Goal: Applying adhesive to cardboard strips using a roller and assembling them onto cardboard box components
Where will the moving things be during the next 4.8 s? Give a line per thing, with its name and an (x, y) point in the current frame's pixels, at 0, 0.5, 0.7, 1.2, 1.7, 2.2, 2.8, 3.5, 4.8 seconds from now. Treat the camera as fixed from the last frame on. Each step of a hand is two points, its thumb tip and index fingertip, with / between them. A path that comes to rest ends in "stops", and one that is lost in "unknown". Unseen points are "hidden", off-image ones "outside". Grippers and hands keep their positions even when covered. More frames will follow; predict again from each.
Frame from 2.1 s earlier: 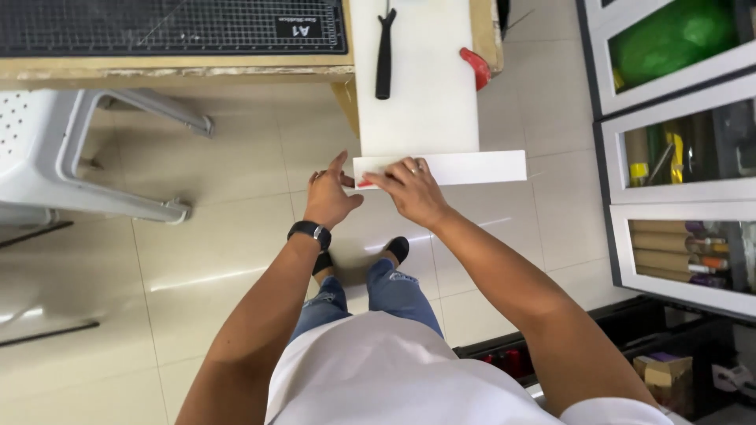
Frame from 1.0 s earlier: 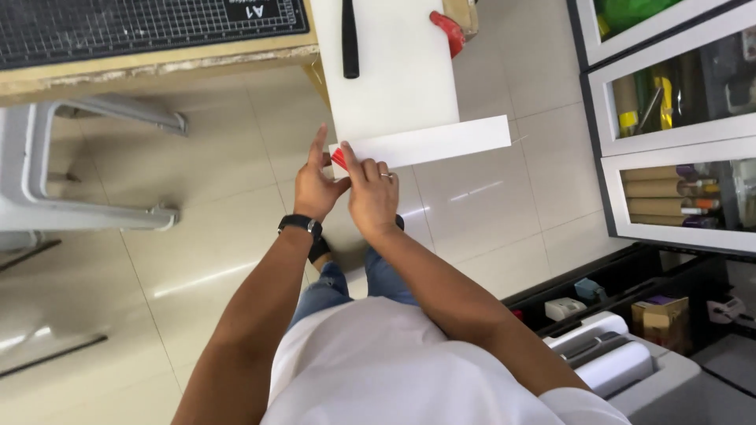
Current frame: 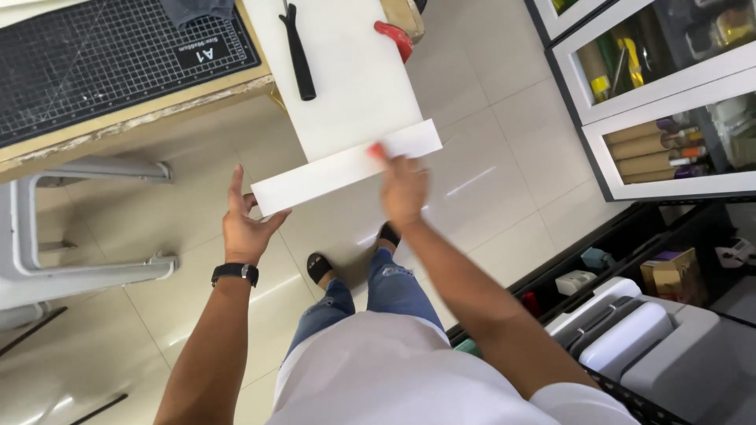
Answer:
red plastic squeegee: (377, 152) (432, 134) (362, 162) (434, 129) (426, 136) (438, 145) (428, 133) (357, 160) (391, 153)
white folded cardboard box piece: (346, 168) (345, 169) (347, 167) (346, 171) (350, 168) (354, 168) (355, 167) (353, 168) (392, 149)
left hand: (287, 214)/(234, 170) (287, 214)/(236, 168) (288, 214)/(237, 168) (290, 215)/(238, 169) (400, 174)/(398, 157) (403, 166)/(398, 151) (387, 171)/(383, 156) (375, 179)/(344, 157) (351, 189)/(283, 169)
right hand: (393, 175)/(381, 148) (435, 155)/(430, 126) (391, 176)/(379, 152) (442, 146)/(432, 123) (442, 138)/(427, 130) (451, 139)/(435, 135) (440, 130)/(425, 125) (375, 160)/(352, 151) (406, 155)/(386, 142)

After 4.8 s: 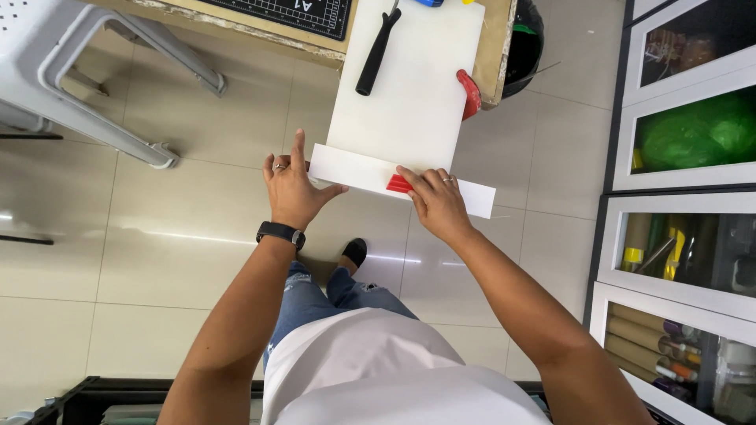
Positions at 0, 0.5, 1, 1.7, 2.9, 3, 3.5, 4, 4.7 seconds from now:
red plastic squeegee: (399, 183) (380, 161) (359, 187) (332, 174) (365, 170) (353, 166) (317, 154) (326, 167) (319, 178)
left hand: (345, 191)/(298, 134) (344, 190)/(299, 135) (337, 190)/(302, 134) (334, 188)/(303, 135) (338, 189)/(303, 133) (338, 188)/(303, 133) (333, 190)/(305, 138) (313, 175)/(313, 165) (297, 162)/(307, 153)
right hand: (411, 193)/(400, 171) (394, 172)/(382, 151) (377, 185)/(359, 167) (347, 174)/(328, 159) (379, 178)/(371, 163) (369, 175)/(360, 160) (334, 166)/(320, 140) (345, 175)/(328, 162) (340, 178)/(320, 167)

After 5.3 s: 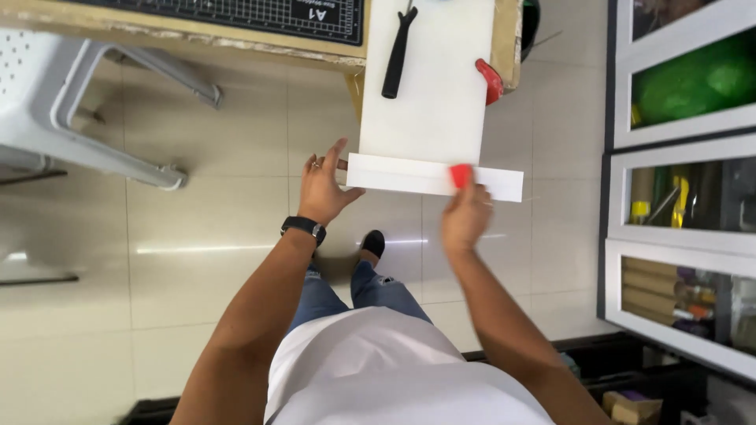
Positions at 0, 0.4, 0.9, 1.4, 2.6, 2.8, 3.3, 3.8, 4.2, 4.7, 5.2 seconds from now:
red plastic squeegee: (461, 176) (463, 189) (429, 180) (422, 174) (470, 180) (461, 186) (477, 181) (477, 191) (475, 178) (423, 175) (468, 189)
white folded cardboard box piece: (435, 178) (434, 178) (435, 176) (413, 180) (387, 175) (387, 178) (393, 171) stops
left hand: (358, 193)/(343, 141) (365, 192)/(349, 133) (363, 192)/(347, 133) (341, 194)/(322, 135) (314, 191)/(291, 128) (314, 191)/(293, 128) (402, 204)/(414, 182) (411, 195)/(416, 181) (405, 194)/(409, 178) (404, 195)/(404, 162) (395, 194)/(398, 175)
right hand: (452, 193)/(462, 175) (449, 204)/(464, 183) (416, 201)/(428, 185) (419, 196)/(434, 185) (461, 201)/(469, 178) (461, 201)/(467, 181) (484, 193)/(482, 177) (489, 198)/(480, 185) (486, 184)/(476, 172) (436, 182)/(425, 168) (464, 206)/(480, 181)

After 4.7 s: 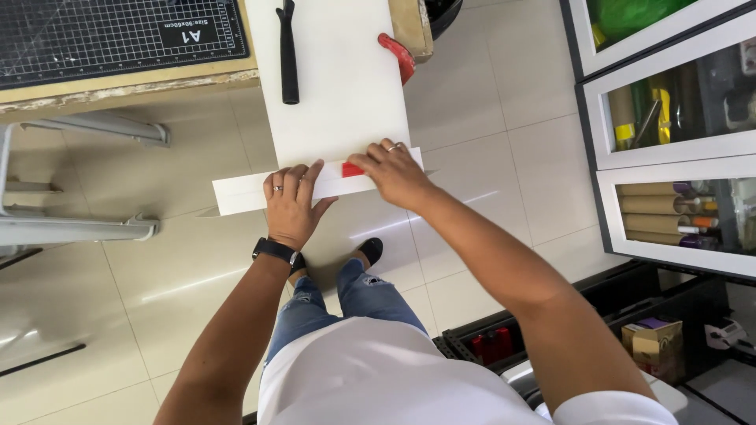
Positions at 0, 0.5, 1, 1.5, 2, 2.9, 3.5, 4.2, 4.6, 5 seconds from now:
red plastic squeegee: (352, 169) (400, 172) (412, 159) (355, 173) (342, 174) (410, 162) (413, 176) (394, 174) (415, 168) (422, 162)
left hand: (335, 195)/(320, 163) (327, 196)/(321, 177) (309, 199)/(300, 166) (308, 199)/(299, 164) (307, 199)/(300, 166) (325, 198)/(323, 179) stops
right hand: (367, 172)/(352, 161) (401, 190)/(407, 162) (405, 184)/(410, 157) (362, 196)/(360, 167) (364, 199)/(356, 171) (417, 173)/(415, 160) (421, 181)/(415, 169) (407, 189)/(406, 172) (417, 188)/(422, 169) (421, 186)/(426, 167)

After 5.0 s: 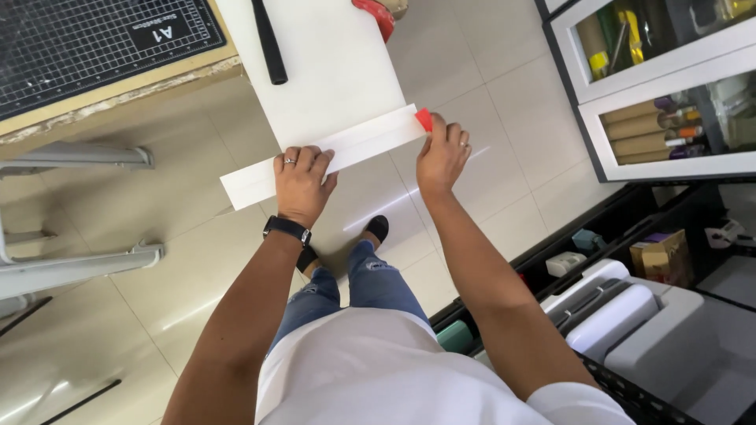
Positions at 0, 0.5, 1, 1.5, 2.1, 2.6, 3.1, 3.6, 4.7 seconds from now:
red plastic squeegee: (424, 119) (383, 139) (325, 157) (326, 154) (322, 156) (314, 164) (291, 181) (294, 188) (415, 129)
white folded cardboard box piece: (323, 155) (325, 157) (320, 159) (370, 142) stops
left hand: (334, 175)/(331, 158) (310, 184)/(301, 168) (268, 205)/(200, 168) (312, 188)/(265, 156) (303, 199)/(268, 158) (296, 202)/(269, 161) (298, 203)/(274, 166) (300, 200)/(281, 170) (300, 195)/(283, 178)
right hand: (427, 143)/(430, 123) (379, 160)/(380, 138) (343, 175)/(342, 151) (341, 175)/(338, 148) (341, 174)/(326, 146) (326, 177)/(307, 153) (306, 178)/(289, 175) (307, 179)/(291, 180) (413, 150)/(416, 124)

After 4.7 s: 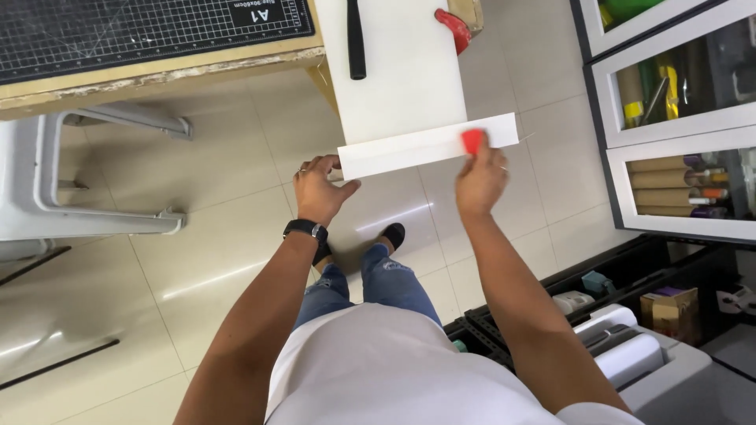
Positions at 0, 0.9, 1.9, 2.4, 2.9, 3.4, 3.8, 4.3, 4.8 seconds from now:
red plastic squeegee: (474, 142) (453, 141) (457, 140) (485, 137) (460, 139) (418, 84) (426, 69) stops
white folded cardboard box piece: (428, 146) (409, 151) (380, 160) (393, 153) (386, 157) (396, 159) (386, 159) (416, 189) (510, 225)
left hand: (357, 186)/(344, 167) (340, 190)/(327, 174) (315, 199)/(301, 184) (330, 197)/(278, 141) (421, 168)/(427, 154) (407, 174)/(394, 135) (350, 184)/(328, 166) (399, 232)/(397, 218) (406, 327)/(408, 306)
right hand: (468, 161)/(477, 137) (451, 166)/(459, 141) (454, 161)/(454, 137) (490, 152)/(495, 130) (478, 147)/(468, 137) (438, 87)/(429, 58) (515, 141)/(518, 125) (430, 249)/(426, 240) (451, 203)/(449, 184)

